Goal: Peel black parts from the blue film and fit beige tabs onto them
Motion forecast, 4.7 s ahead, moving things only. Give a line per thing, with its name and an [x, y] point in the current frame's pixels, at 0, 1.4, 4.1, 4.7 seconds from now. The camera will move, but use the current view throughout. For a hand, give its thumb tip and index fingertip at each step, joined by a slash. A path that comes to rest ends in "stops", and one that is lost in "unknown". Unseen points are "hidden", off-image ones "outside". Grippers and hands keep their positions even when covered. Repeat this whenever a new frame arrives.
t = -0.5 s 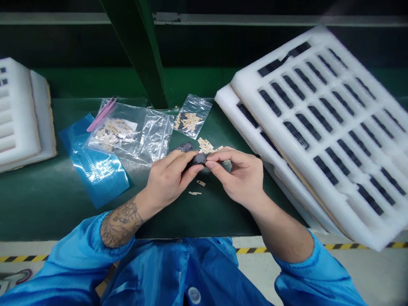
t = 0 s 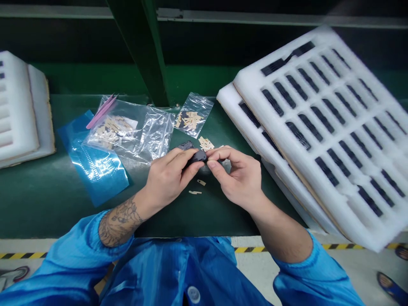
small black plastic part: [198, 157] [203, 162] [184, 186] [162, 166]
left hand: [201, 163]/[197, 152] [204, 168]/[204, 160] [194, 216]/[185, 198] [165, 176]/[166, 161]
right hand: [208, 163]/[211, 165] [209, 161]/[210, 159] [240, 190]/[237, 187] [167, 172]/[170, 159]

